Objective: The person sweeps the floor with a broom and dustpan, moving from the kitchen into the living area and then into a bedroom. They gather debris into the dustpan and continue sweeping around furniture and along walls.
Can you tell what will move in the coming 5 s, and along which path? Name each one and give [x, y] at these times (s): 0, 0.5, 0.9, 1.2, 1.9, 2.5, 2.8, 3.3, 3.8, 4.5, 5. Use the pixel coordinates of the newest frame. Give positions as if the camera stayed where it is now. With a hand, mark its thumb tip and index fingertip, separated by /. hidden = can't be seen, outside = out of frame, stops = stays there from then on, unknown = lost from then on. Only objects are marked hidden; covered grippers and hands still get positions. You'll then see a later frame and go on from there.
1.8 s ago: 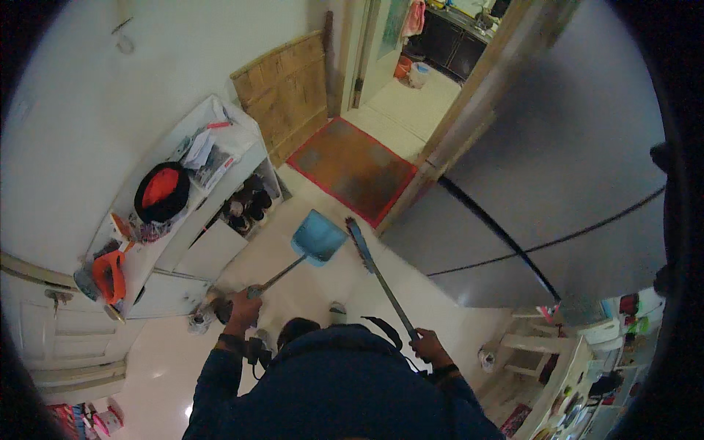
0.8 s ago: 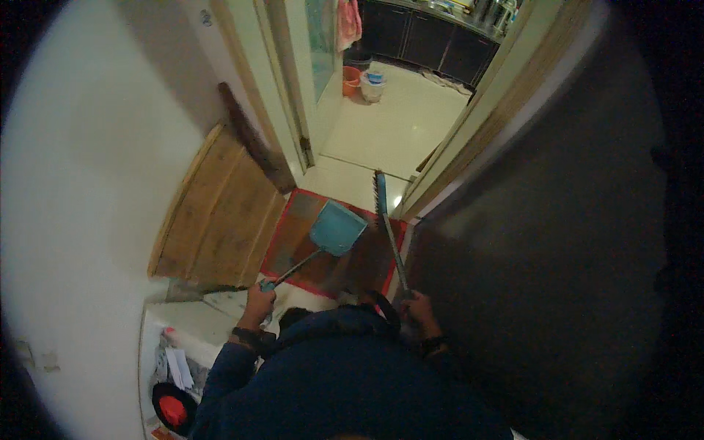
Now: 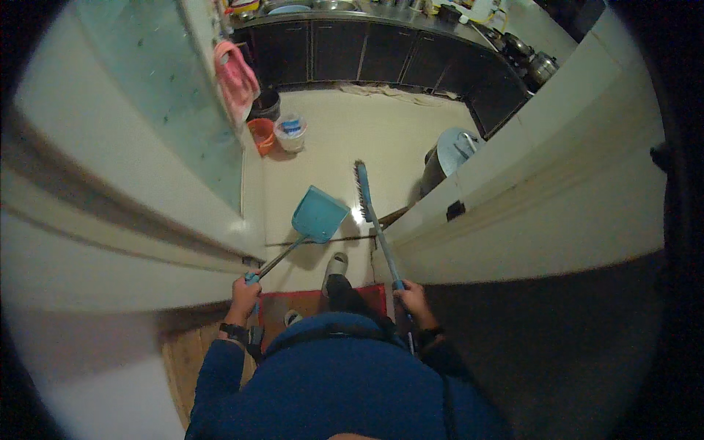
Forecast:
blue long-handled dustpan: [318, 217] [343, 135] [357, 104] [375, 89] [409, 68] [424, 69] [429, 70] [437, 73] [425, 72] [381, 69] [365, 73]
blue broom with grey handle: [368, 205] [385, 127] [398, 101] [415, 95] [465, 87] [468, 77] [468, 82] [481, 91] [454, 84] [414, 69] [397, 67]
left hand: [256, 283]/[259, 270] [277, 185]/[280, 176] [301, 126]/[305, 123] [324, 95]/[326, 93] [368, 62]/[371, 63] [395, 58]/[397, 59] [404, 57]/[405, 58] [410, 57]/[411, 59] [402, 59]/[402, 60] [358, 77]/[357, 77] [345, 85]/[343, 86]
right hand: [395, 289]/[394, 282] [378, 159]/[377, 160] [403, 144]/[403, 145] [417, 139]/[417, 141] [457, 110]/[457, 113] [473, 93]/[474, 95] [481, 99]/[481, 101] [490, 109]/[490, 112] [478, 103]/[476, 104] [440, 89]/[439, 91] [433, 83]/[430, 85]

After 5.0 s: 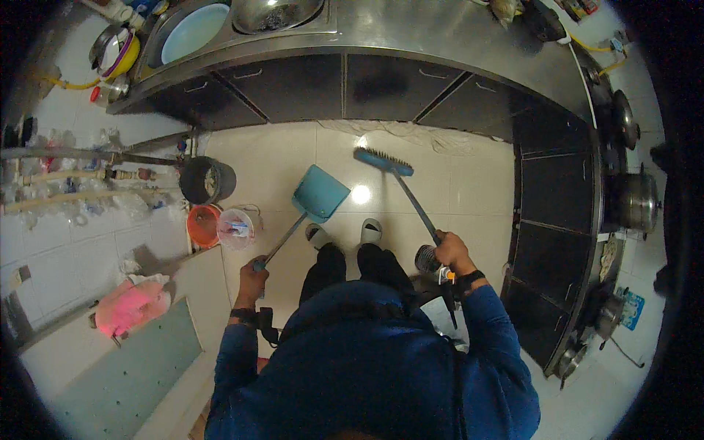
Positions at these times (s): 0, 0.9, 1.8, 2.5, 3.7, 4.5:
blue long-handled dustpan: [319, 196] [324, 198] [295, 194] [288, 203] [284, 207] [272, 272]
blue broom with grey handle: [393, 170] [438, 187] [369, 169] [360, 170] [347, 160] [314, 228]
left hand: [265, 273]/[266, 259] [278, 244]/[278, 235] [276, 222]/[275, 214] [270, 228]/[269, 220] [251, 257]/[249, 246] [266, 305]/[264, 298]
right hand: [439, 247]/[437, 235] [453, 263]/[453, 254] [405, 268]/[406, 253] [409, 269]/[409, 255] [422, 241]/[417, 224] [367, 295]/[366, 279]

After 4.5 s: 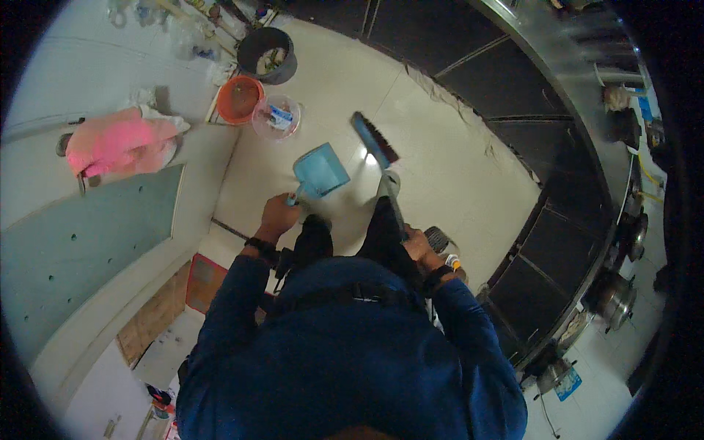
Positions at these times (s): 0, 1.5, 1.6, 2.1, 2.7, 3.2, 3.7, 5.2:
blue long-handled dustpan: [320, 173] [286, 119] [285, 115] [266, 115] [267, 112] [270, 107] [272, 112] [275, 135]
blue broom with grey handle: [380, 152] [396, 123] [391, 119] [367, 117] [356, 124] [302, 90] [319, 80] [351, 74]
left hand: [295, 206]/[294, 198] [224, 295]/[227, 280] [231, 287]/[235, 274] [224, 260]/[233, 257] [250, 242]/[247, 249] [266, 249]/[261, 263] [273, 253]/[269, 267] [251, 308]/[251, 315]
right hand: [401, 242]/[403, 227] [461, 184]/[459, 181] [459, 179]/[457, 177] [446, 188]/[440, 176] [442, 217]/[439, 194] [454, 197]/[445, 170] [468, 197]/[456, 166] [484, 166]/[472, 147]

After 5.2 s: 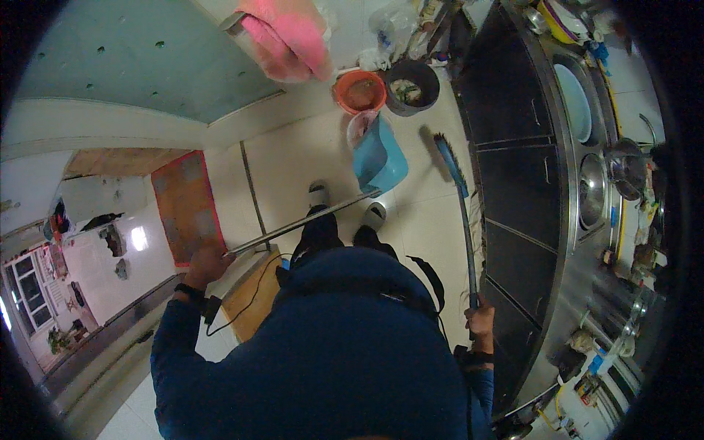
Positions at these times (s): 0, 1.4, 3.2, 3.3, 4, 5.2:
blue long-handled dustpan: [378, 162] [265, 163] [268, 166] [267, 166] [329, 158] [385, 131]
blue broom with grey handle: [456, 177] [325, 144] [281, 170] [281, 170] [387, 229] [375, 219]
left hand: [235, 255]/[225, 258] [233, 181]/[231, 180] [234, 185]/[231, 184] [231, 185]/[228, 185] [205, 197]/[207, 197] [292, 223]/[289, 226]
right hand: [470, 311]/[473, 293] [337, 230]/[342, 221] [338, 258]/[337, 241] [341, 262]/[340, 245] [400, 354]/[411, 337] [400, 343]/[409, 324]

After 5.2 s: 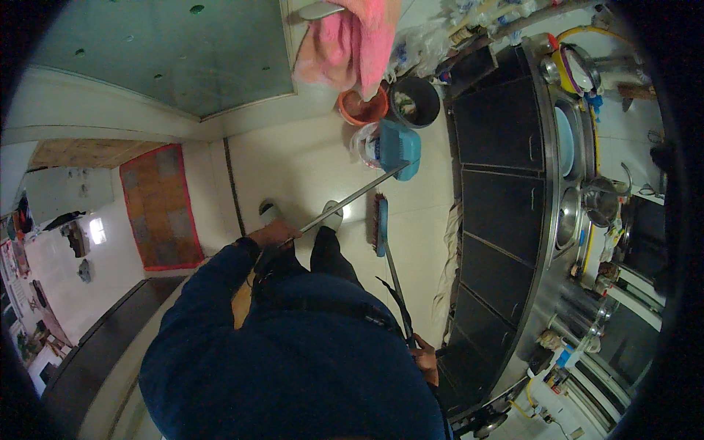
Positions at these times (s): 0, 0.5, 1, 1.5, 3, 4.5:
blue long-handled dustpan: [399, 152] [390, 149] [393, 151] [422, 174] [432, 267] [465, 326]
blue broom with grey handle: [383, 236] [388, 250] [384, 240] [399, 241] [414, 322] [432, 330]
left hand: [297, 238]/[292, 240] [315, 237]/[308, 242] [316, 227]/[310, 235] [277, 226]/[275, 221] [434, 224]/[434, 218] [460, 323]/[460, 319]
right hand: [412, 352]/[416, 334] [413, 354]/[417, 339] [417, 350]/[422, 332] [408, 346]/[412, 330] [345, 337]/[349, 332] [402, 335]/[396, 332]

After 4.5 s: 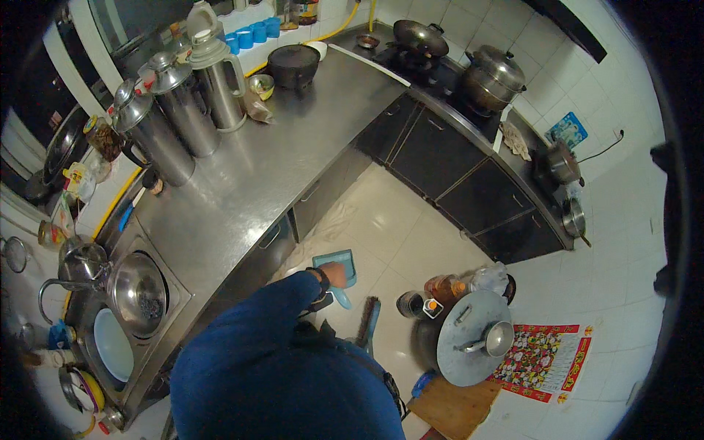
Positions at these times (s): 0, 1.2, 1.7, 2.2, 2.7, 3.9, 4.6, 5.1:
blue long-handled dustpan: [338, 264] [318, 278] [328, 280] [351, 309] [394, 415] outside outside outside
blue broom with grey handle: [371, 322] [360, 323] [368, 329] [381, 377] outside outside outside outside
left hand: [340, 283]/[336, 280] [333, 305]/[329, 301] [330, 305]/[319, 304] [339, 309]/[331, 313] [393, 398]/[386, 397] outside outside outside
right hand: [395, 391]/[395, 386] [390, 384]/[390, 385] [367, 411]/[368, 410] [345, 439]/[349, 431] outside outside outside outside

